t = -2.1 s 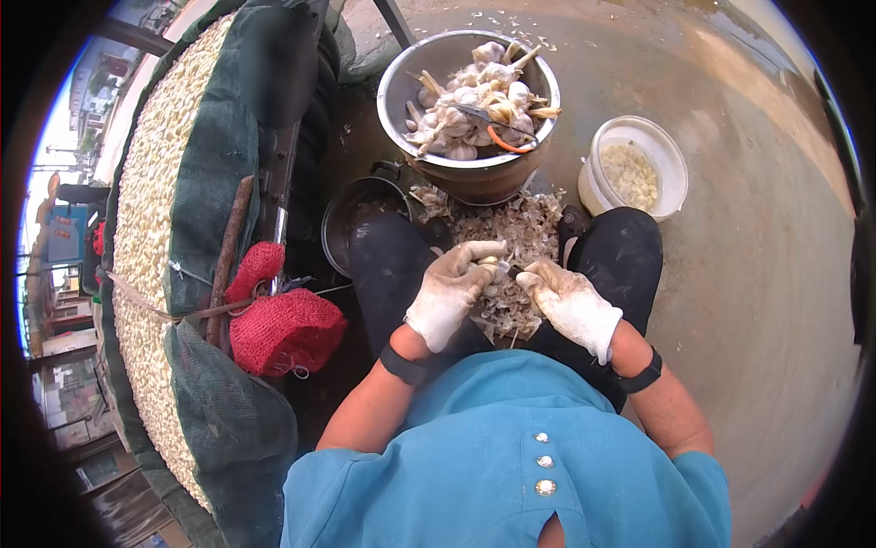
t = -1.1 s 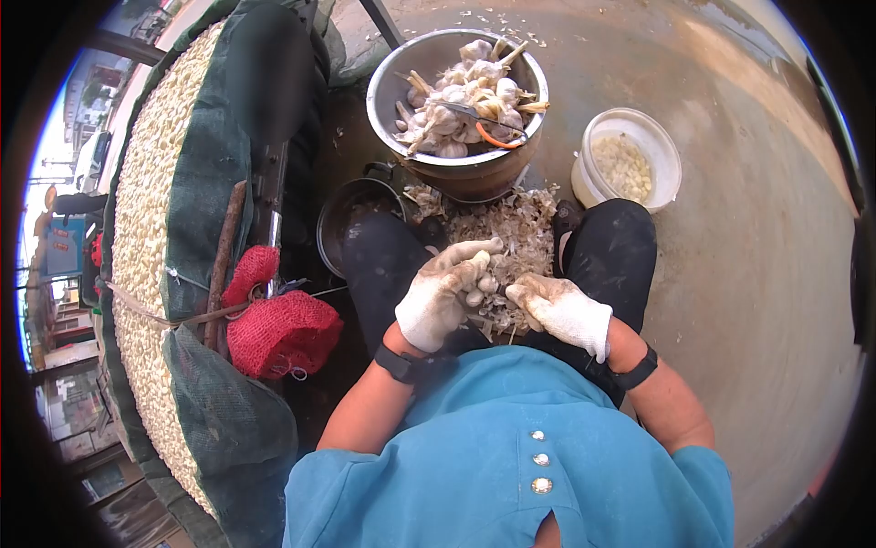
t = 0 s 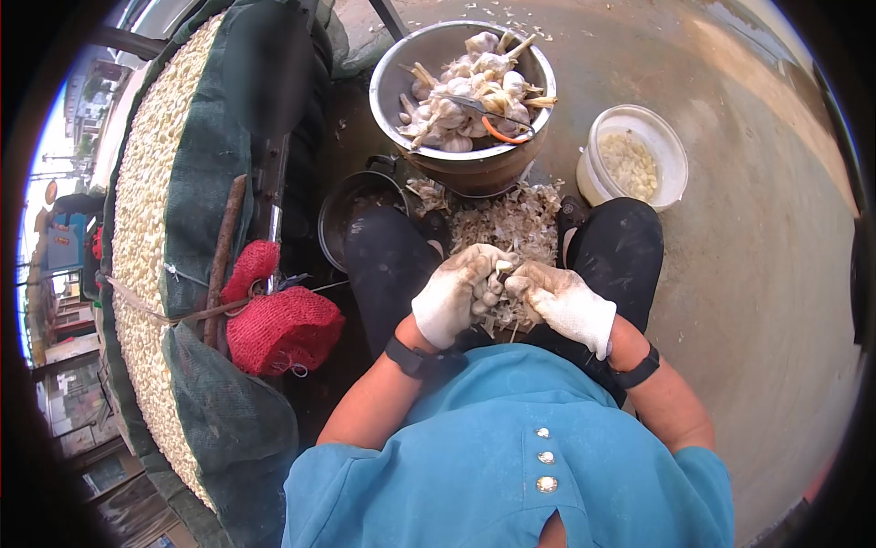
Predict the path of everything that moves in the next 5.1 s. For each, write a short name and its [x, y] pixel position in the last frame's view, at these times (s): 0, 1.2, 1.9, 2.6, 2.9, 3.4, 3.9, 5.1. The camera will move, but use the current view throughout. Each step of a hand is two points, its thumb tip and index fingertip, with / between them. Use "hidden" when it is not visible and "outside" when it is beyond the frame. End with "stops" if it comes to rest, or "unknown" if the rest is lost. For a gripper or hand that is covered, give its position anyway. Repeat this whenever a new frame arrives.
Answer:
dark metal garlic peeling tool: hidden [539, 241] [515, 257] [541, 236] [523, 250] [535, 247] [525, 260] [514, 267]
handful of pale garlic cloves: [494, 281] [496, 283] [494, 268] [504, 254] [503, 277] [502, 292] [486, 281] [496, 284]
left hand: [488, 253]/[510, 261] [487, 250]/[514, 264] [480, 229]/[514, 236] [504, 259]/[513, 245] [505, 274]/[511, 269] [500, 272]/[516, 271] [485, 271]/[499, 260] [492, 267]/[508, 262]
right hand: [517, 283]/[506, 287] [521, 255]/[526, 247] [502, 276]/[501, 246] [525, 251]/[522, 248] [505, 265]/[508, 249] [522, 262]/[517, 263] [539, 280]/[520, 262] [526, 279]/[515, 279]

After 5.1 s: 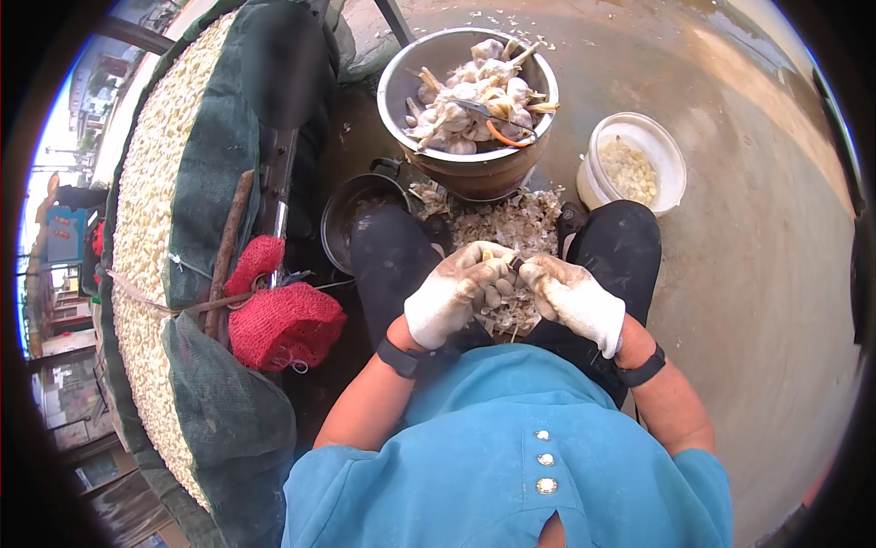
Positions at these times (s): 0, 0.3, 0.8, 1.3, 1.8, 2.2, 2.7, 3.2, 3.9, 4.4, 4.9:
dark metal garlic peeling tool: [517, 263] [520, 264] [525, 266] [517, 271] [524, 264] [530, 259] [534, 247] [534, 242] [524, 249] [618, 194] [691, 150]
handful of pale garlic cloves: [500, 278] [498, 285] [492, 265] [496, 272] [490, 268] [490, 265] [513, 282] [509, 295] [504, 284] [495, 293] [499, 280]
left hand: [496, 261]/[511, 258] [500, 259]/[518, 263] [489, 258]/[504, 240] [504, 279]/[512, 257] [503, 276]/[514, 256] [494, 260]/[501, 257] [513, 279]/[517, 288] [502, 269]/[522, 277] [500, 268]/[516, 274] [490, 256]/[497, 284] [500, 265]/[508, 258]
right hand: [528, 275]/[517, 276] [524, 285]/[512, 286] [527, 282]/[523, 282] [522, 281]/[528, 279] [523, 284]/[521, 293] [525, 277]/[535, 278] [526, 263]/[519, 259] [530, 261]/[521, 266] [522, 266]/[514, 263] [540, 244]/[528, 254] [676, 148]/[675, 153]

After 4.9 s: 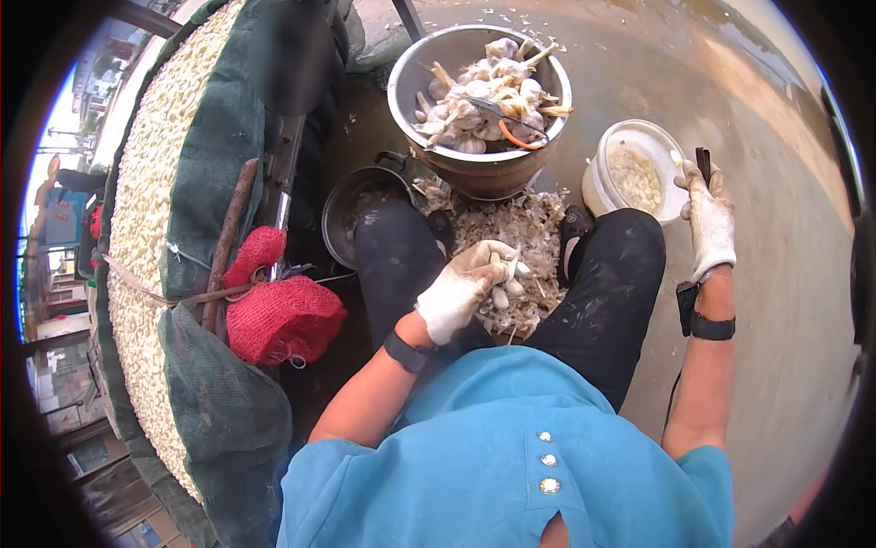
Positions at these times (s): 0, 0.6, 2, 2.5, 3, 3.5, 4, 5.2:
dark metal garlic peeling tool: [704, 164] [524, 266] hidden [534, 261] [536, 261] [546, 251] [548, 254] [554, 246]
left hand: [509, 269]/[516, 262] [512, 277]/[523, 260] [503, 257]/[522, 256] [518, 287]/[524, 278] [516, 285]/[516, 288] [517, 281]/[519, 286] [518, 287]/[519, 289] [518, 262]/[526, 270]
right hand: [689, 162]/[687, 166] [538, 284]/[522, 292] [523, 307]/[525, 304] [519, 272]/[528, 266] [524, 273]/[526, 266] [534, 262]/[527, 265] [536, 271]/[527, 272] [538, 261]/[532, 257]

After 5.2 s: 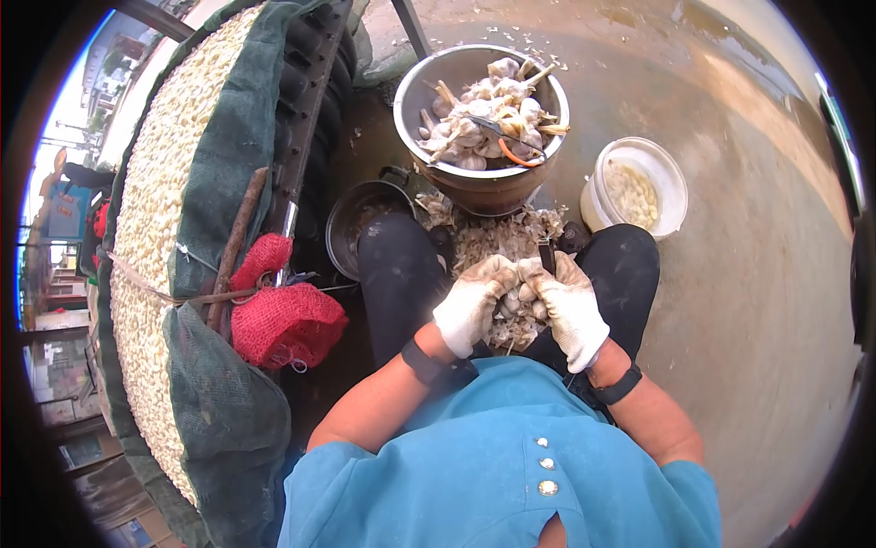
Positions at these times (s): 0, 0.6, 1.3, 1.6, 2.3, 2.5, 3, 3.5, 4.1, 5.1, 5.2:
dark metal garlic peeling tool: [547, 258] [556, 229] [550, 221] [585, 176] [534, 110] [514, 116] [530, 108] [533, 102] [529, 91] hidden hidden
handful of pale garlic cloves: [516, 295] [528, 258] [526, 235] hidden hidden hidden hidden hidden hidden hidden hidden
cluster of yellowish garlic cloves: [513, 126] [513, 126] [513, 126] [513, 126] [513, 126] [513, 126] [513, 126] [516, 116] [487, 125] [486, 133] [490, 138]
left hand: [513, 272]/[521, 281] [525, 263]/[527, 277] [522, 238]/[527, 245] [539, 230]/[539, 243] [505, 140]/[520, 142] [472, 119]/[484, 119] [454, 103]/[462, 106] [465, 91]/[477, 95] [466, 103]/[469, 90] [471, 109]/[471, 99] [477, 112]/[478, 101]
right hand: [532, 272]/[526, 269] [542, 237]/[534, 246] [536, 233]/[527, 230] [566, 184]/[561, 192] [515, 115]/[523, 108] [500, 126]/[514, 117] [518, 119]/[520, 111] [514, 117]/[513, 98] [511, 98]/[514, 97] [498, 105]/[503, 97] [486, 111]/[491, 101]

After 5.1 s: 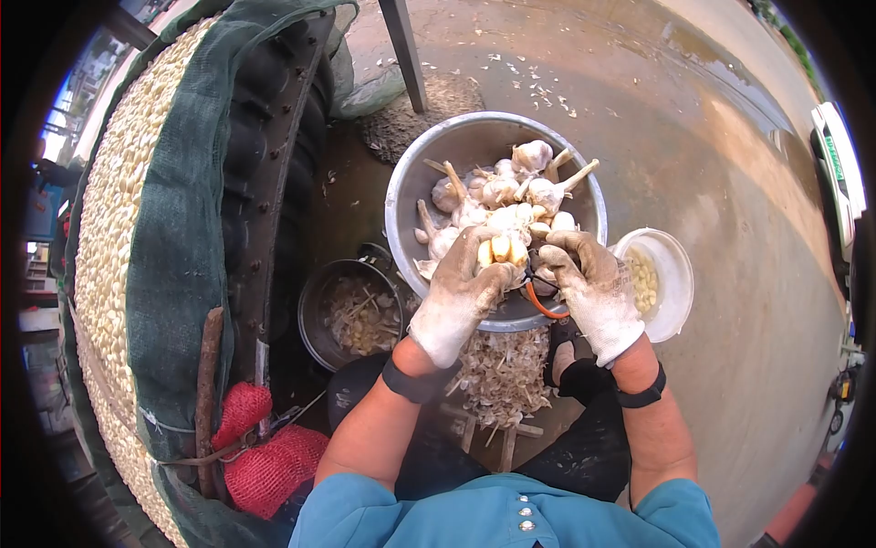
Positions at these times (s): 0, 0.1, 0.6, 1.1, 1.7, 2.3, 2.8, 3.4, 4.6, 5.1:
dark metal garlic peeling tool: hidden hidden hidden hidden hidden hidden [595, 263] [595, 263] [595, 263] [585, 248]
cluster of yellowish garlic cloves: [502, 251] [507, 256] [502, 266] [499, 263] [491, 258] [510, 275] [496, 267] [502, 275] [490, 264] [484, 257]
left hand: [506, 270]/[503, 238] [514, 275]/[512, 244] [520, 278]/[524, 256] [518, 279]/[519, 245] [521, 266]/[524, 240] [549, 289]/[536, 276] [533, 279]/[526, 263] [537, 288]/[527, 262] [523, 269]/[521, 259] [500, 254]/[508, 245]
right hand: [544, 265]/[549, 243] [527, 274]/[531, 247] [517, 275]/[519, 258] [555, 249]/[530, 256] [572, 234]/[551, 254] [551, 258]/[532, 261] [568, 248]/[552, 281] [563, 247]/[551, 276] [588, 219]/[585, 221] [560, 265]/[569, 248]

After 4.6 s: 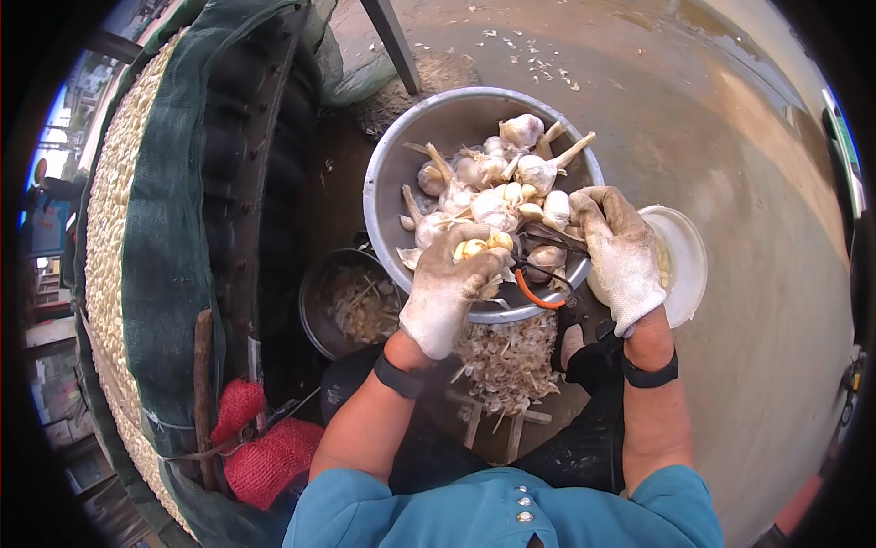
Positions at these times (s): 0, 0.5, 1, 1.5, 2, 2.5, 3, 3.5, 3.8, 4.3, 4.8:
dark metal garlic peeling tool: [561, 238] [561, 227] [561, 215] [509, 257] [503, 261] [507, 259] [511, 256] [507, 268] [507, 270] [519, 259] [531, 249]
cluster of yellowish garlic cloves: [480, 249] [468, 242] [462, 245] [467, 258] [471, 272] [472, 266] [471, 258] [477, 276] [478, 280] [479, 276] [477, 258]
left hand: [503, 258]/[503, 246] [473, 243]/[486, 232] [474, 250]/[482, 235] [484, 267]/[480, 243] [483, 279]/[488, 249] [491, 278]/[491, 251] [485, 272]/[485, 252] [489, 283]/[492, 256] [490, 288]/[494, 261] [496, 289]/[498, 268] [492, 271]/[492, 254]
right hand: [578, 198]/[576, 201] [552, 250]/[562, 231] [548, 230]/[558, 225] [527, 270]/[515, 256] [515, 283]/[513, 266] [516, 285]/[505, 267] [523, 272]/[516, 270] [515, 281]/[514, 278] [520, 282]/[513, 281] [524, 277]/[508, 266] [531, 261]/[526, 256]

